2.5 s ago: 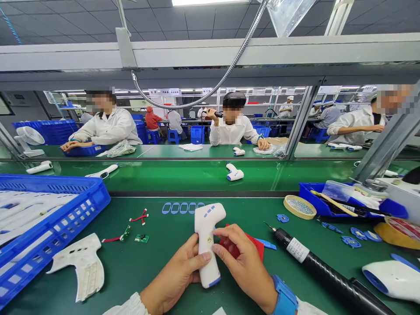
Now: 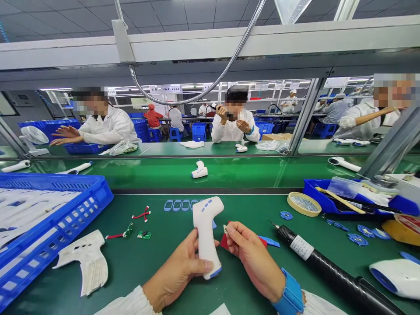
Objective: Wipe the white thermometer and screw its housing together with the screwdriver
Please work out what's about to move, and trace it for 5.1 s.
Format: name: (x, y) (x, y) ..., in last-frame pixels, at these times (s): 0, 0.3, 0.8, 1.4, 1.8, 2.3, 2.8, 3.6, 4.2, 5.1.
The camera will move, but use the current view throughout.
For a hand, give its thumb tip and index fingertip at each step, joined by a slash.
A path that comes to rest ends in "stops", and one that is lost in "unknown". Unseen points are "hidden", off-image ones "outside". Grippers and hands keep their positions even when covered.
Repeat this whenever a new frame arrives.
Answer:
white infrared thermometer with blue buttons: (206, 234) (206, 230) (206, 233) (206, 232) (205, 232) (200, 236) (198, 230) (199, 231) (201, 231) (198, 229)
small yellowish sticker: (226, 229) (225, 228) (224, 232) (223, 232) (222, 233) (223, 235) (220, 233) (220, 236) (198, 271) (193, 250)
left hand: (215, 266)/(213, 229) (215, 263)/(211, 227) (215, 264)/(211, 227) (214, 259)/(211, 228) (213, 250)/(211, 230) (207, 235)/(204, 232) (210, 254)/(206, 235) (210, 256)/(206, 233) (215, 250)/(209, 228) (209, 239)/(206, 225)
right hand: (227, 223)/(228, 233) (227, 224)/(226, 233) (225, 225)/(225, 234) (224, 226)/(225, 236) (223, 228)/(226, 237) (224, 229)/(226, 239) (222, 229)/(226, 238) (221, 230)/(223, 240) (202, 260)/(205, 271) (209, 285)/(211, 290)

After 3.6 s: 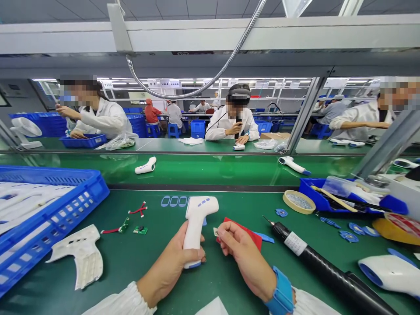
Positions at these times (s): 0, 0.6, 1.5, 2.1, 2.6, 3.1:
white infrared thermometer with blue buttons: (196, 227) (198, 226) (195, 225) (200, 225) (204, 233) (202, 229)
small yellowish sticker: (216, 232) (194, 266) (189, 245) hidden hidden hidden
left hand: (206, 251)/(203, 229) (211, 246)/(205, 224) (206, 234)/(202, 221) (213, 245)/(205, 219) (220, 254)/(212, 225) (215, 264)/(208, 218)
right hand: (218, 226)/(219, 236) (198, 255)/(200, 265) (204, 279)/(206, 284) (202, 249)/(202, 256) (207, 239)/(204, 245) (202, 241)/(209, 233)

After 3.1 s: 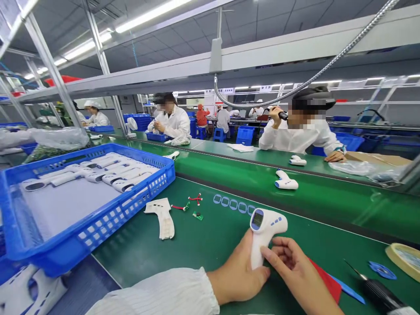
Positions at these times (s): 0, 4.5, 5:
white plastic housing half: (161, 214) (145, 211) (145, 230)
left hand: (277, 276)/(270, 228) (144, 228)/(147, 213) (165, 229)/(160, 213)

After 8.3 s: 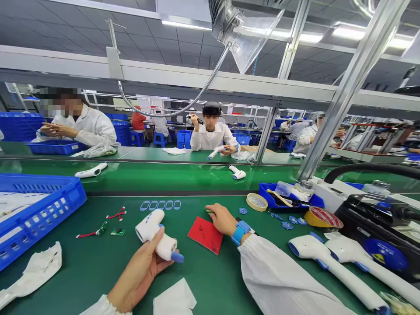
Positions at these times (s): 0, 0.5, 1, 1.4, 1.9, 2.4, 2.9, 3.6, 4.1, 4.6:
white infrared thermometer with blue buttons: (157, 237) (161, 246) (165, 246) (169, 246) stops
black electric screwdriver: (259, 245) (259, 245) (277, 258) (273, 192) (196, 204) (193, 206) (194, 206) (281, 206) (275, 264) (302, 233)
left hand: (167, 231)/(169, 233) (170, 260)/(173, 259) unknown
right hand: (208, 213)/(203, 207) (293, 244)/(268, 240) (273, 258)/(258, 252) (302, 193)/(267, 176) (219, 197)/(196, 194) (211, 197)/(192, 198) (210, 194)/(190, 200) (249, 224)/(250, 201) (285, 288)/(277, 297) (321, 250)/(327, 213)

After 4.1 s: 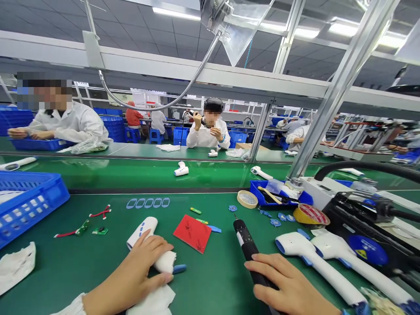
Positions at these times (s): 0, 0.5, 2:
black electric screwdriver: (255, 262) (283, 235) (185, 203)
left hand: (170, 272)/(175, 250) (172, 281)/(176, 257) (174, 277)/(178, 255)
right hand: (265, 286)/(257, 295) (298, 249)/(307, 211) (195, 191)/(181, 189)

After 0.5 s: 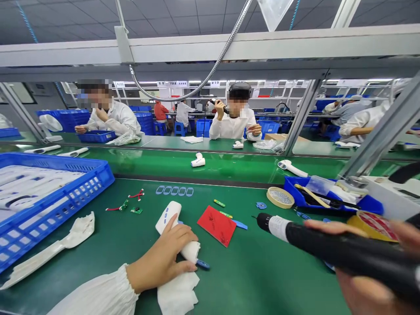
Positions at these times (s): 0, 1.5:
black electric screwdriver: (341, 250) (208, 194)
right hand: (372, 276)/(393, 225) (221, 184)/(205, 180)

